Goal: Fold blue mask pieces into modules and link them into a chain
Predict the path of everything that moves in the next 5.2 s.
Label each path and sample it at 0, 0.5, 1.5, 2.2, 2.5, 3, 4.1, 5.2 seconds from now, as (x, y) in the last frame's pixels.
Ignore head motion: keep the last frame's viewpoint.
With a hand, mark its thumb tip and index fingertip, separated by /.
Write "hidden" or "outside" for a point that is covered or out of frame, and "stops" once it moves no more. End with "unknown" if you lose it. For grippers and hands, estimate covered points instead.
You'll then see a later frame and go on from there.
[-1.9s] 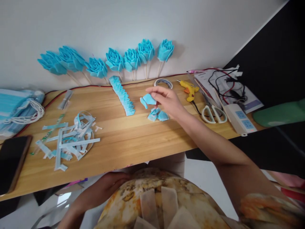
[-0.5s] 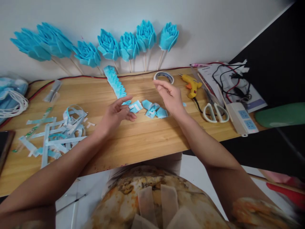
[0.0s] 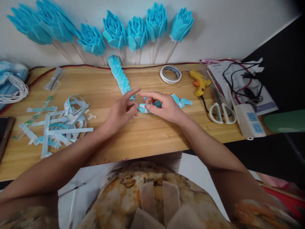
folded blue mask piece: (143, 108) (142, 100) (144, 104) (144, 104) (142, 103) (143, 104) (144, 104) (141, 100)
left hand: (140, 107)/(141, 89) (149, 108)/(142, 107) (145, 109)/(137, 114) (145, 110)/(135, 114) (145, 109)/(135, 112) (144, 110)/(135, 113) (142, 110)/(135, 113) (137, 103)/(132, 107)
right hand: (146, 106)/(137, 96) (145, 103)/(139, 89) (145, 99)/(139, 95) (147, 94)/(140, 92) (143, 103)/(140, 92) (145, 101)/(139, 91) (149, 92)/(141, 91) (147, 101)/(140, 91)

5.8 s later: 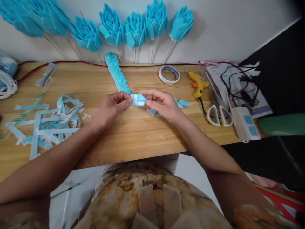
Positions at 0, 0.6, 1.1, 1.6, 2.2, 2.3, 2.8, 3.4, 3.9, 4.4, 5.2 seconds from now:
folded blue mask piece: (138, 99) (140, 101) (142, 106) (141, 106) (140, 104) (140, 104) (140, 106) (144, 116) stops
white tape roll: (169, 74) (169, 74) (169, 74) (168, 72) (169, 72) (169, 73) (171, 65) (155, 84) (167, 74) (168, 72) (162, 69)
white tape roll: hidden hidden hidden hidden hidden hidden (167, 75) (167, 75) (167, 75) (167, 75) (160, 71)
thin clear tape ring: hidden hidden hidden hidden hidden hidden (169, 68) (154, 92) stops
left hand: (135, 101)/(130, 105) (136, 103)/(132, 107) (139, 107)/(135, 110) (138, 107)/(133, 110) (136, 105)/(132, 108) (136, 105)/(132, 108) (136, 106)/(132, 110) (140, 115)/(136, 119) stops
right hand: (143, 102)/(136, 94) (142, 100)/(136, 94) (155, 86)/(149, 82) (166, 80)/(164, 80) (169, 80)/(168, 81) (169, 80)/(168, 81) (174, 73)/(173, 79) (162, 90)/(160, 92) (166, 83)/(165, 83) (169, 80)/(167, 81) (170, 74)/(167, 79)

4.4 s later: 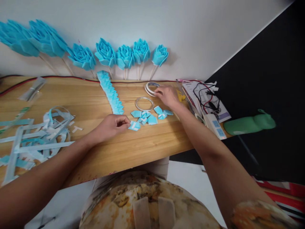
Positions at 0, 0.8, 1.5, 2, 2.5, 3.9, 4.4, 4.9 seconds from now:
white tape roll: (153, 88) (148, 86) (155, 87) (155, 86) (155, 86) (155, 86) (155, 87) (154, 81)
right hand: (154, 93)/(153, 95) (154, 90)/(153, 94) (154, 93)/(154, 93) (154, 91)/(153, 92) (153, 90)/(153, 91) (156, 90)/(155, 92) (154, 93)/(153, 93) (159, 87)/(155, 87)

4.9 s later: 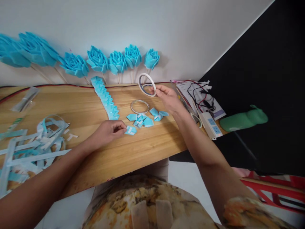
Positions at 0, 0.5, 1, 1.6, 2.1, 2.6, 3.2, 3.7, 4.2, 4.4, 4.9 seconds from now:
folded blue mask piece: (131, 130) (131, 131) (130, 131) (125, 119) (123, 115) (113, 110) (109, 112) (114, 119) (113, 118) (114, 119) (111, 116)
left hand: (127, 131)/(124, 135) (127, 131)/(124, 135) (127, 131)/(124, 134) (122, 121)/(118, 124) (120, 116)/(114, 119) (108, 111)/(101, 116) (103, 114)/(99, 119) (110, 120)/(107, 124) (110, 119)/(107, 123) (109, 117)/(106, 123) (108, 118)/(103, 122)
right hand: (153, 90)/(149, 90) (153, 92)/(150, 94) (151, 94)/(148, 93) (126, 118)/(131, 122) (128, 119)/(131, 123) (117, 114)/(121, 118) (112, 109)/(114, 119) (111, 117)/(119, 122) (111, 120)/(117, 121) (114, 120)/(118, 122) (113, 115)/(117, 120)

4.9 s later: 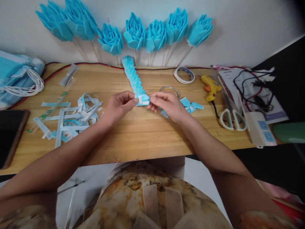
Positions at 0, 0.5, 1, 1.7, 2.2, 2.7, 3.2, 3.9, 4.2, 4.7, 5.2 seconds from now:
folded blue mask piece: (142, 100) (142, 99) (144, 104) (144, 104) (144, 107) (143, 110) (143, 111) (143, 110) (142, 108) (142, 106) (144, 104)
left hand: (139, 102)/(134, 105) (141, 101)/(134, 105) (141, 98)/(139, 103) (143, 101)/(138, 107) (145, 107)/(144, 108) (145, 106)/(142, 110) (144, 108)/(140, 113) (143, 110)/(137, 111) (146, 111)/(146, 103) (144, 105)/(138, 110) (146, 101)/(139, 109)
right hand: (146, 99)/(148, 106) (146, 99)/(149, 106) (147, 107)/(149, 107) (144, 107)/(154, 108) (145, 110)/(153, 110) (143, 112)/(152, 113) (142, 112)/(152, 113) (143, 111)/(150, 112) (142, 111)/(151, 112) (143, 106)/(148, 110) (144, 102)/(148, 104)

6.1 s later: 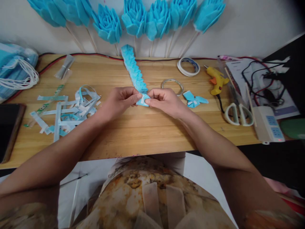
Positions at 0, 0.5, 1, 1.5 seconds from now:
folded blue mask piece: (143, 100) (146, 97) (146, 98) (144, 93)
right hand: (142, 103)/(149, 105) (145, 90)/(153, 103) (147, 97)/(147, 99) (147, 95)/(147, 100)

